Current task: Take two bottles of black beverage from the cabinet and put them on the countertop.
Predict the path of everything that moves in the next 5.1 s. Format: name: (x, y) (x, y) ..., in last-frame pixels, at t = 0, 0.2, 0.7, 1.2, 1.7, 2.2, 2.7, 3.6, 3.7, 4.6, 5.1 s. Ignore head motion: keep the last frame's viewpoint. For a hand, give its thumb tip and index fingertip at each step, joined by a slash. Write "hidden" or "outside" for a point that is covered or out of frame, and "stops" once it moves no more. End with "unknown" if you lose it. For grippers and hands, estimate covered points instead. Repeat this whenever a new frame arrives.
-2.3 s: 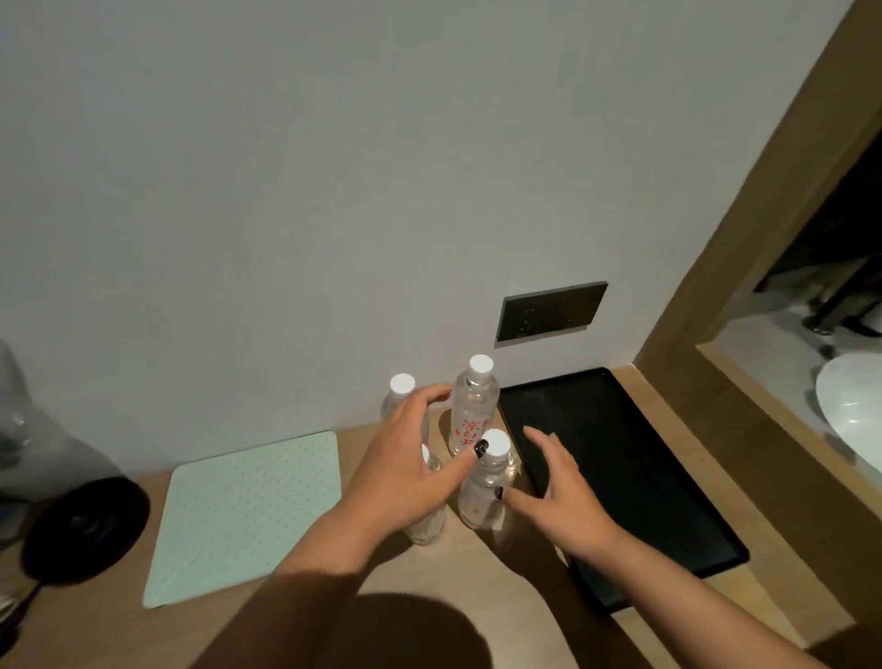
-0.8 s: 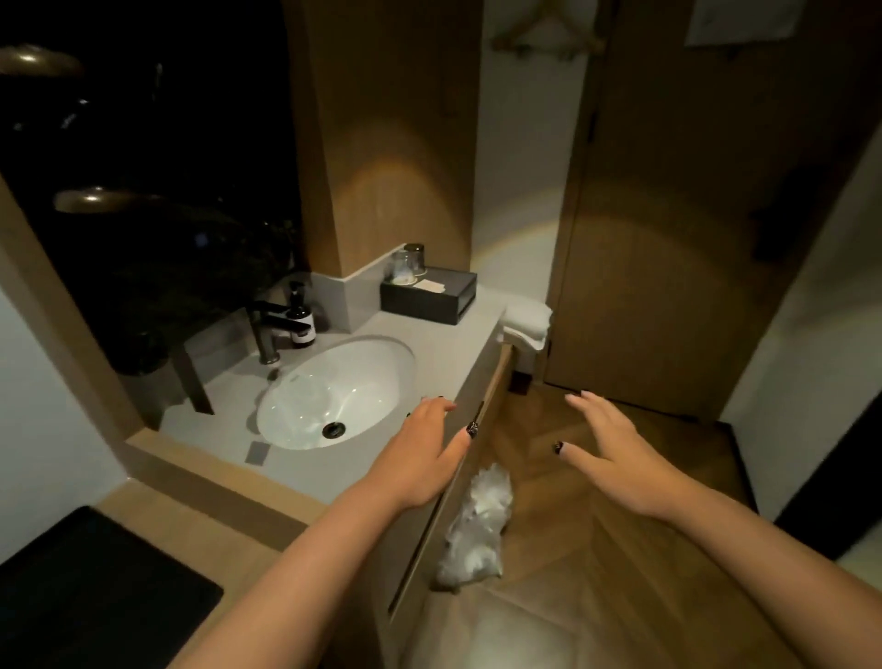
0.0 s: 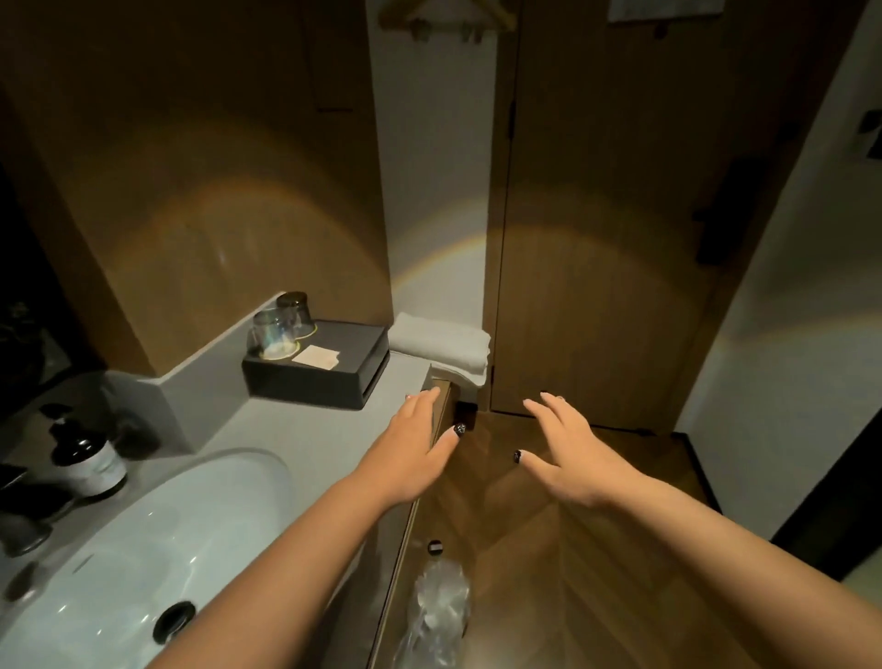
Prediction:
black beverage bottle: hidden hidden hidden (391, 404) (391, 404) (391, 404) (390, 404) (389, 377) (391, 388) (407, 404) (407, 402)
left hand: (460, 425)/(440, 379) (477, 386)/(462, 352) (509, 339)/(487, 321) (469, 326)/(446, 321) (419, 332)/(400, 334) (415, 347)/(395, 356) (398, 388)/(379, 395) (380, 366)/(378, 360) (380, 369)/(379, 364) (388, 388)/(396, 387) (394, 382)/(397, 383)
right hand: (512, 447)/(523, 394) (514, 420)/(521, 376) (552, 335)/(544, 306) (505, 311)/(493, 292) (450, 311)/(443, 303) (430, 323)/(419, 324) (412, 356)/(403, 358) (408, 382)/(381, 373) (407, 382)/(383, 376) (405, 388)/(387, 379) (400, 377)/(391, 371)

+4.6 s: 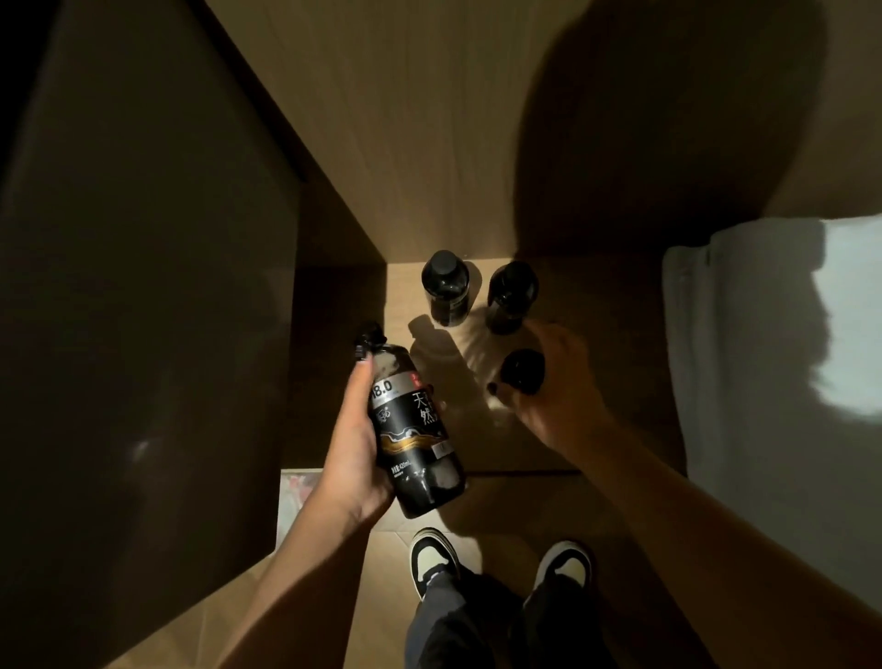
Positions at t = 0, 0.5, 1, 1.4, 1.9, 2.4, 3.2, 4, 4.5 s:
black beverage bottle: (411, 425) (411, 423) (431, 424) (484, 632) hidden hidden hidden hidden hidden
black beverage bottle: (521, 374) (523, 372) (601, 348) hidden hidden hidden hidden hidden hidden
left hand: (378, 361)/(429, 378) (414, 372)/(438, 378) (400, 334)/(464, 348) unknown
right hand: (495, 391)/(521, 320) (527, 361)/(557, 320) (687, 258)/(855, 61) unknown

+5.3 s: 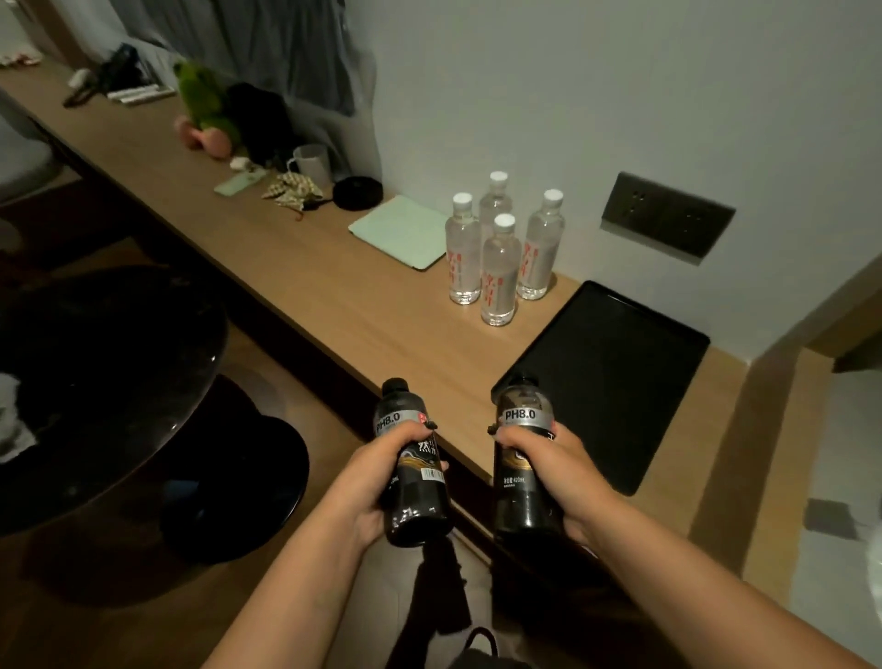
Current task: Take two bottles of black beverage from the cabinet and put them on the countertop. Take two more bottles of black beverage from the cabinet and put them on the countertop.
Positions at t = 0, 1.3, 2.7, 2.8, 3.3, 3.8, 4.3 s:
black beverage bottle: (412, 465) (453, 329) (466, 312) (465, 312) (463, 313) (463, 313) hidden
black beverage bottle: (525, 462) (480, 282) (481, 274) (480, 274) (484, 283) stops
left hand: (436, 435)/(433, 440) (439, 296)/(442, 263) (460, 263)/(468, 212) (459, 263)/(465, 210) (483, 202)/(490, 159) (621, 215)/(659, 152) outside
right hand: (490, 436)/(502, 425) (457, 283)/(489, 270) (479, 257)/(524, 245) (476, 255)/(520, 247) (501, 232)/(569, 235) (640, 279)/(763, 267) unknown

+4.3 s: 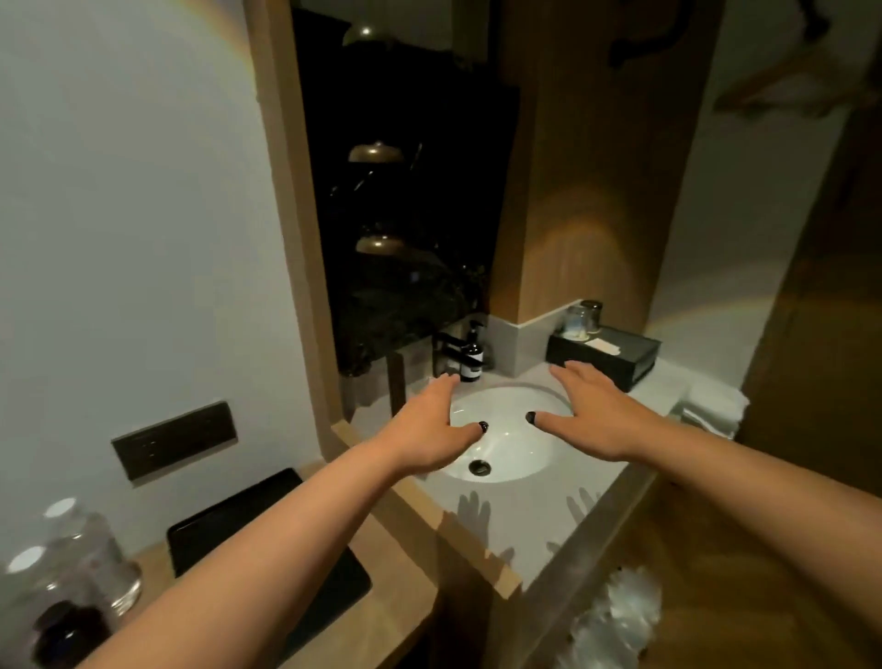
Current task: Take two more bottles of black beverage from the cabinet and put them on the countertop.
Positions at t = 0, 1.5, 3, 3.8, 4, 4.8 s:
left hand: (488, 420)/(459, 367) (740, 335)/(720, 314) (667, 348)/(647, 346) (641, 380)/(621, 380) (621, 394)/(603, 390) (611, 404)/(604, 398)
right hand: (526, 410)/(550, 359) (796, 321)/(807, 305) (702, 325)/(694, 321) (643, 350)/(633, 353) (634, 369)/(625, 371) (635, 391)/(624, 390)

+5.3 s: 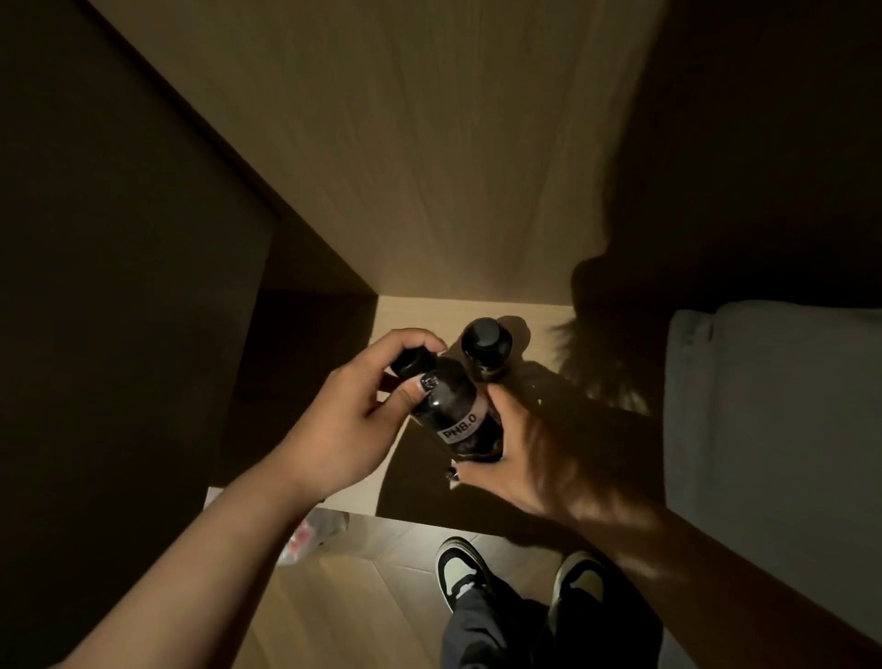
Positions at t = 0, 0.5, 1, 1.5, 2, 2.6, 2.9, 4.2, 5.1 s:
black beverage bottle: (455, 408) (599, 409) (640, 410) outside hidden hidden hidden hidden outside
black beverage bottle: (487, 348) (487, 348) (489, 363) (491, 329) hidden hidden hidden hidden outside
left hand: (425, 380)/(450, 348) (493, 366)/(463, 306) (505, 365)/(472, 328) (472, 292)/(430, 264) unknown
right hand: (444, 472)/(458, 390) (562, 443)/(588, 399) (601, 429)/(621, 397) (822, 465)/(787, 353) unknown

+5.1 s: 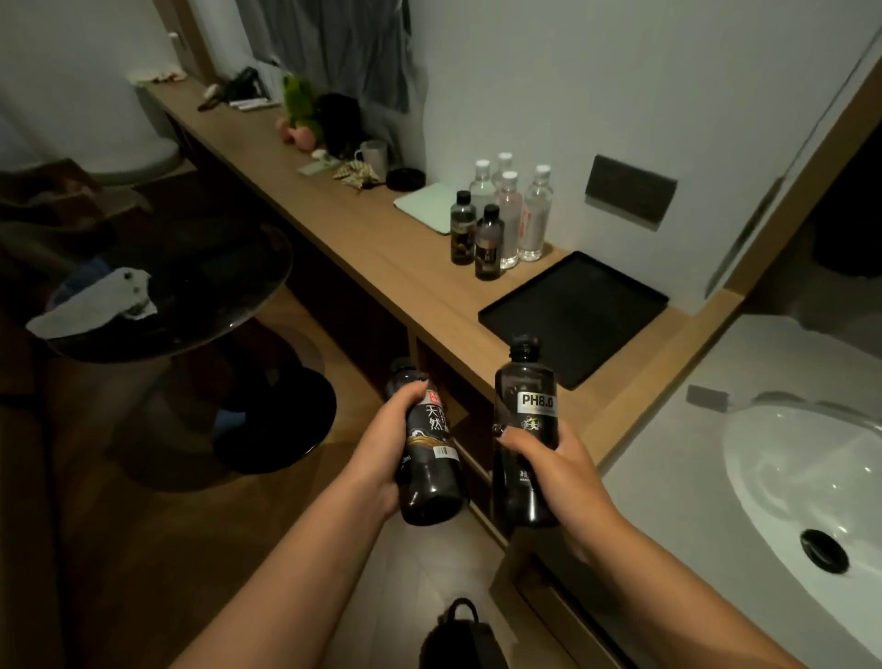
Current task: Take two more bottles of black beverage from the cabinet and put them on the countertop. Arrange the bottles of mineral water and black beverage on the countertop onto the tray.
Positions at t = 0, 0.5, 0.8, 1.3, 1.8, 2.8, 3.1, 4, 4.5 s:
black beverage bottle: (525, 433) (483, 291) (469, 270) (482, 262) (471, 262) (476, 249) stops
black beverage bottle: (423, 444) (411, 313) (414, 273) (446, 248) (445, 245) (453, 240) stops
clear water bottle with white cap: (533, 215) (533, 215) (533, 215) (533, 215) (533, 215) (533, 215) (533, 215) (578, 162) (595, 214)
left hand: (435, 385)/(443, 408) (421, 256)/(425, 284) (424, 227)/(424, 251) (449, 241)/(450, 220) (447, 240)/(452, 220) (523, 133)/(532, 123) (521, 160)/(523, 169) (562, 153)/(584, 114) (560, 177)/(577, 145)
right hand: (495, 434)/(512, 413) (456, 282)/(470, 280) (443, 254)/(466, 254) (456, 256)/(482, 250) (452, 256)/(469, 243) (529, 139)/(544, 123) (533, 161)/(548, 148) (591, 98)/(594, 85) (601, 166)/(608, 155)

